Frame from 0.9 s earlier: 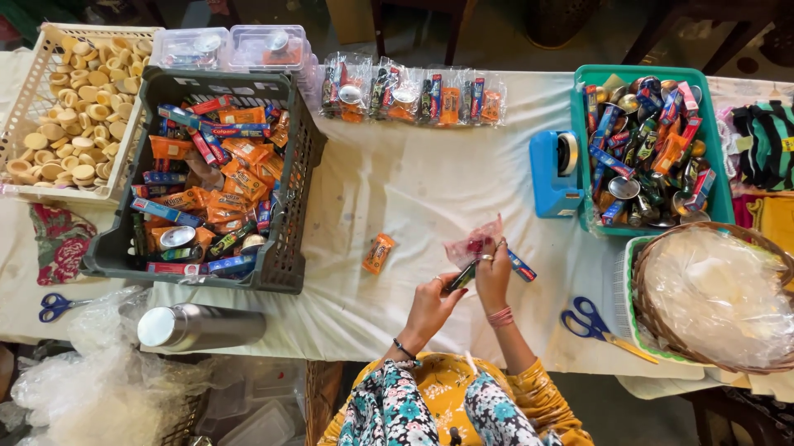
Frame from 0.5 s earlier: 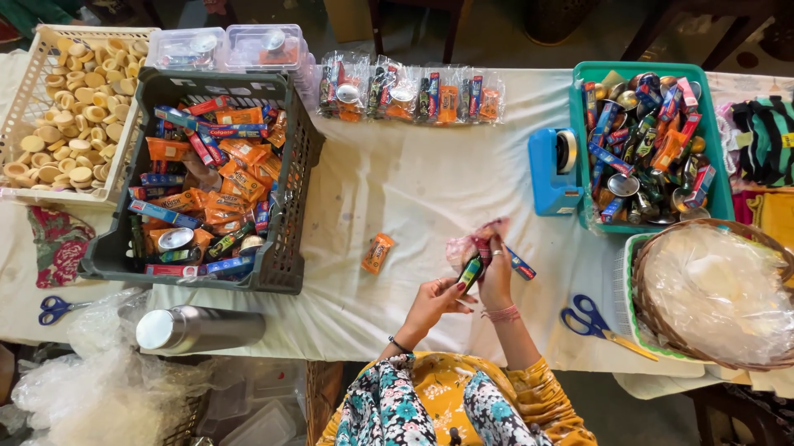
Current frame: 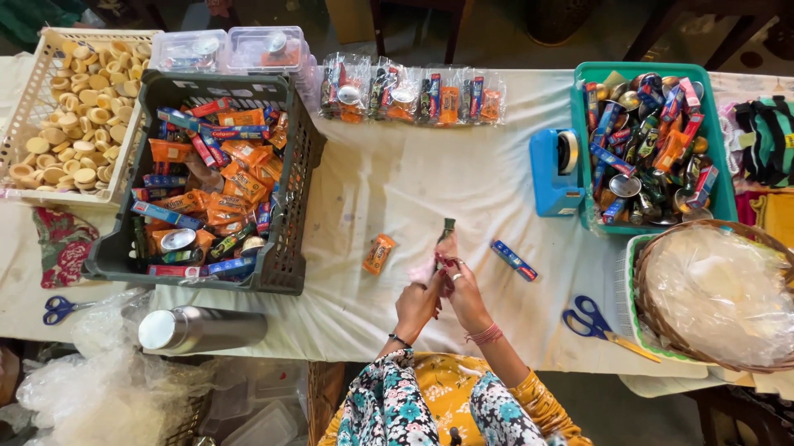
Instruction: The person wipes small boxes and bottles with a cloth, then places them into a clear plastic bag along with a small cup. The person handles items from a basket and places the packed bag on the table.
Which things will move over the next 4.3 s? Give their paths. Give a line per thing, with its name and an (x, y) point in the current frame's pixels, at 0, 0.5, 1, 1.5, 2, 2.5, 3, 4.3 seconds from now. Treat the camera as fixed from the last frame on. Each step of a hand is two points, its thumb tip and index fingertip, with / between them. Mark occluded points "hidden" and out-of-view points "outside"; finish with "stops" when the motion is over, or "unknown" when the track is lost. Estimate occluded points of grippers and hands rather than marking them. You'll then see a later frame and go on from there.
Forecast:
pink and maroon cloth: (434, 266) (528, 253) (416, 252) (429, 233) (431, 237) (430, 245) (432, 248) (454, 253)
small dark green bottle: (447, 238) (510, 239) (530, 230) stops
small orange packet: (380, 253) (381, 248) hidden hidden hidden hidden hidden (412, 265)
left hand: (442, 269)/(440, 304) (394, 272)/(375, 249) (412, 262)/(421, 250) (427, 258)/(429, 235) (426, 255)/(439, 237) (423, 255)/(428, 236) (414, 255)/(437, 247) (404, 250)/(412, 249)
right hand: (450, 265)/(441, 259) (529, 261)/(534, 252) (418, 280)/(413, 256) (438, 248)/(447, 221) (445, 246)/(444, 221) (441, 246)/(446, 260) (435, 272)/(428, 253) (465, 250)/(472, 237)

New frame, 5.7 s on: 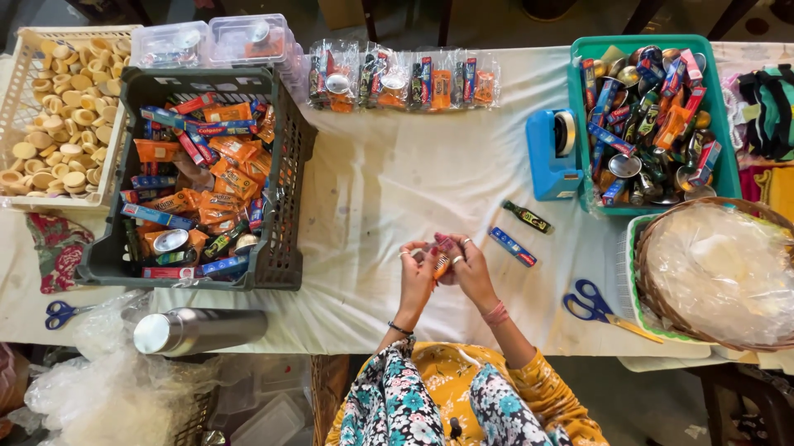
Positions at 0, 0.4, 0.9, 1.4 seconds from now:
small orange packet: (440, 265) (449, 269) (418, 253) (439, 258)
left hand: (433, 250)/(424, 245) (450, 262)/(443, 240) (426, 256)/(414, 243) (443, 267)/(438, 252)

